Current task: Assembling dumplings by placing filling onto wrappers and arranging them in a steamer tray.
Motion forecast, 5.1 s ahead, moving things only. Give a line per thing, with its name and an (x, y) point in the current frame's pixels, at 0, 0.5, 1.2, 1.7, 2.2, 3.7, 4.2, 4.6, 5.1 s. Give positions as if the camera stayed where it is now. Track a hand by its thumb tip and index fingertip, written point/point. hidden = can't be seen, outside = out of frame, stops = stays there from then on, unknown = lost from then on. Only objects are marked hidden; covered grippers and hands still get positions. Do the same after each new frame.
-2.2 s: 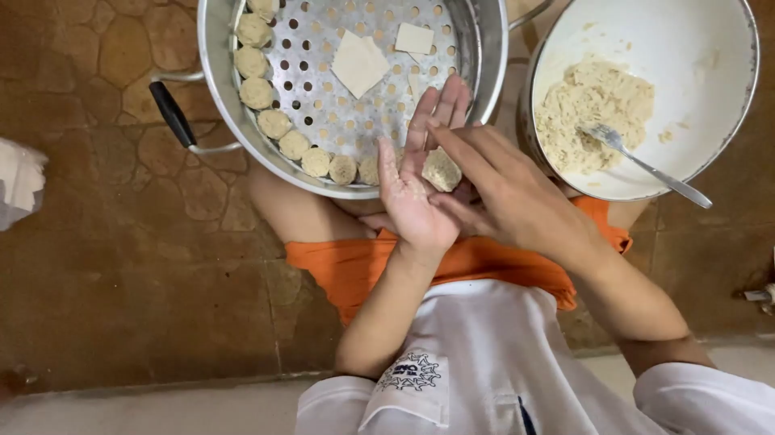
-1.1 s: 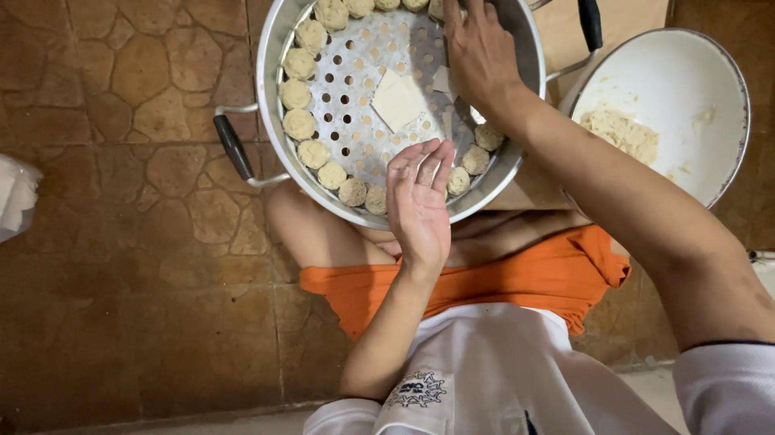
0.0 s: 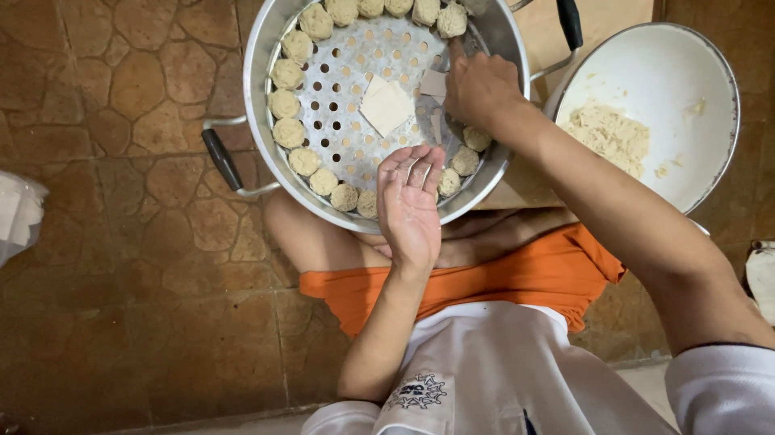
square dumpling wrapper: (386, 105) (386, 105) (386, 105) (374, 105) (386, 97) (542, 185) (548, 185) (549, 187) (530, 188)
metal fork: (693, 227) (693, 227) (693, 227) (693, 227) (693, 227) (693, 227) (645, 193) (664, 181) (688, 167)
left hand: (400, 174)/(410, 155) (372, 181)/(379, 159) (344, 192)/(352, 171) (343, 190)/(351, 169) (350, 187)/(358, 163) (553, 172)/(558, 135) (569, 180)/(571, 142) (572, 182)/(576, 145) (552, 182)/(550, 143)
right hand: (459, 75)/(459, 66) (451, 110)/(450, 84) (385, 121)/(378, 103) (390, 127)/(370, 105) (404, 77)/(404, 92) (636, 193)/(608, 193) (620, 207)/(622, 189) (671, 195)/(657, 202) (662, 164)/(690, 183)

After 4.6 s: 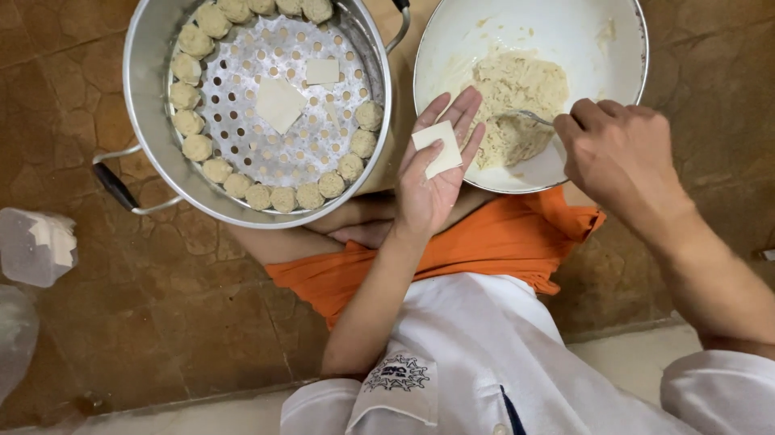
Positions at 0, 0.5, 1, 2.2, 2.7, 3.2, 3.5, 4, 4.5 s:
square dumpling wrapper: (438, 149) (417, 153) (419, 159) (416, 158) (417, 157) (417, 158) (418, 159) (418, 159) (425, 159)
metal fork: (549, 123) (574, 103) (513, 120) (519, 110) (492, 118) (501, 121) (516, 120) (535, 118) (557, 130)
left hand: (445, 142)/(450, 98) (420, 146)/(419, 102) (422, 152)/(421, 104) (416, 149)/(419, 99) (417, 148)/(420, 98) (414, 149)/(419, 100) (411, 147)/(421, 101) (412, 146)/(420, 100) (411, 141)/(427, 100)
right hand: (598, 132)/(582, 144) (588, 96)/(624, 114) (518, 111)/(553, 123) (532, 95)/(550, 110) (496, 110)/(534, 120) (518, 114)/(540, 122) (531, 117)/(560, 130) (548, 117)/(547, 110) (571, 129)/(564, 131)

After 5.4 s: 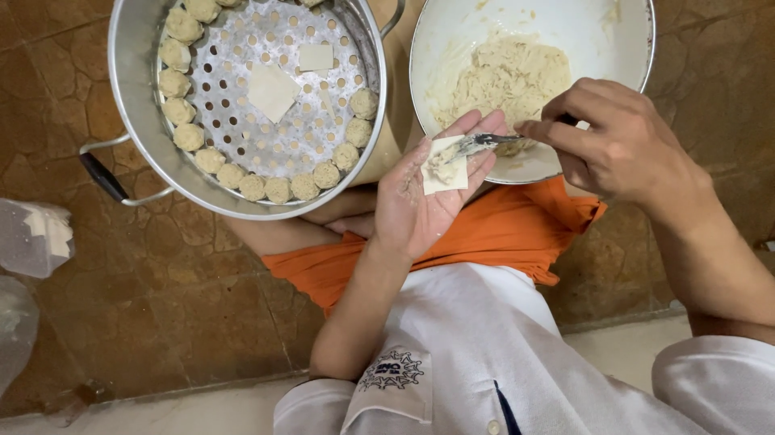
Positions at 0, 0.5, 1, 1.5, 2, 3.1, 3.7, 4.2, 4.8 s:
square dumpling wrapper: (444, 166) (449, 153) (467, 192) (468, 205) (463, 170) (447, 164) (450, 159) (449, 163) (455, 163)
metal fork: (515, 138) (527, 130) (527, 146) (530, 151) (549, 137) (550, 153) (549, 152) (556, 148) (555, 156)
left hand: (431, 138)/(479, 113) (430, 156)/(465, 141) (446, 180)/(481, 198) (453, 192)/(486, 213) (444, 168)/(450, 202) (427, 164)/(456, 167) (439, 171)/(431, 205) (440, 178)/(428, 209) (438, 171)/(427, 207)
right hand: (562, 121)/(520, 127) (580, 115)/(531, 120) (593, 125)/(531, 136) (591, 124)/(530, 141) (583, 114)/(585, 113) (580, 148)/(569, 147) (576, 152)/(566, 153) (612, 139)/(580, 142) (576, 149)/(584, 154)

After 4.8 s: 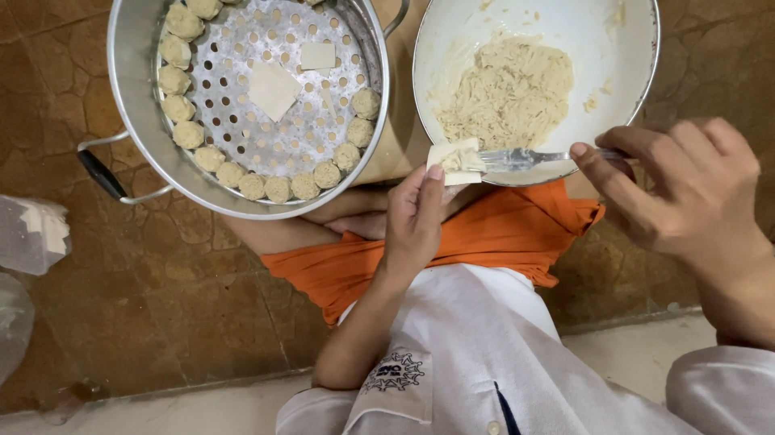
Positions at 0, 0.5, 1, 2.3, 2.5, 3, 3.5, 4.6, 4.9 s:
square dumpling wrapper: (455, 162) (460, 166) (464, 163) (464, 164) (460, 163) (443, 151) (430, 132) (439, 118) (438, 116)
metal fork: (557, 156) (554, 158) (561, 157) (568, 150) (562, 152) (596, 111) (568, 119) (509, 113) (516, 116)
left hand: (439, 170)/(427, 206) (437, 166)/(424, 206) (450, 172)/(482, 179) (432, 169)/(429, 207) (430, 169)/(431, 205) (423, 162)/(429, 126) (410, 138)/(419, 111) (419, 123)/(427, 104) (417, 121)/(428, 97)
right hand: (578, 149)/(586, 154) (581, 147)/(588, 161) (593, 147)/(585, 156) (609, 150)/(595, 157) (613, 155)/(593, 158) (626, 103)/(621, 102) (575, 111)/(612, 135) (529, 100)/(527, 107) (533, 96)/(538, 109)

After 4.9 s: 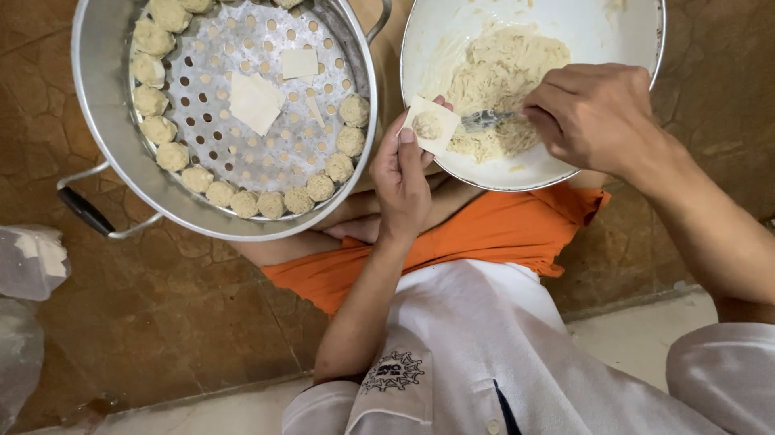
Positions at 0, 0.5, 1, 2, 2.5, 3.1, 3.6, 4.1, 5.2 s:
square dumpling wrapper: (430, 126) (426, 124) (427, 125) (427, 125) (449, 141) (447, 156) (438, 162) (446, 173) (464, 179)
metal fork: (512, 117) (547, 105) (497, 105) (562, 98) (564, 114) (537, 153) (538, 157) (550, 146) (557, 161)
left hand: (408, 135)/(417, 105) (404, 134)/(413, 104) (405, 136)/(411, 106) (406, 139)/(407, 106) (427, 149)/(434, 116) (428, 173)/(444, 135) (420, 179)/(431, 137) (416, 175)/(434, 203) (440, 171)/(424, 211)
right hand: (529, 95)/(535, 108) (567, 93)/(568, 96) (518, 89)/(540, 113) (572, 89)/(584, 91) (579, 102)/(590, 102) (581, 147)/(577, 160) (599, 155)/(565, 153) (609, 130)/(577, 136) (571, 147)/(618, 175)

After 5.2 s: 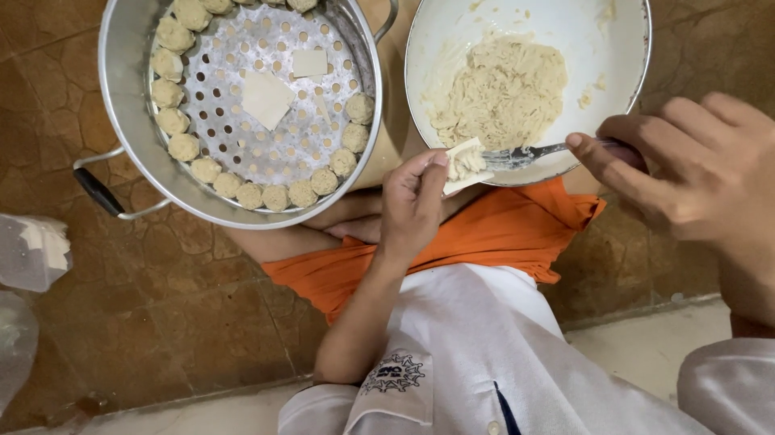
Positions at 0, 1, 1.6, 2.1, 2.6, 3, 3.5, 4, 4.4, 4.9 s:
square dumpling wrapper: (465, 166) (465, 161) (456, 159) (457, 161) (456, 160) (465, 163) (462, 159) (454, 161) (449, 164) (445, 166)
metal fork: (553, 149) (547, 157) (549, 142) (552, 151) (561, 143) (565, 145) (569, 147) (544, 160) (554, 145) (567, 148)
left hand: (442, 158)/(426, 195) (441, 161)/(432, 198) (431, 167)/(429, 203) (433, 173)/(425, 208) (432, 173)/(432, 209) (439, 164)/(435, 195) (437, 168)/(431, 204) (430, 163)/(428, 198) (419, 165)/(424, 202) (418, 170)/(425, 203)
right hand: (566, 136)/(610, 161) (568, 159)/(585, 160) (576, 134)/(566, 135) (610, 137)/(584, 135) (600, 128)/(589, 133) (626, 130)/(584, 132) (635, 151)/(598, 145) (578, 163)/(565, 159) (575, 146)/(597, 153) (645, 133)/(605, 135)

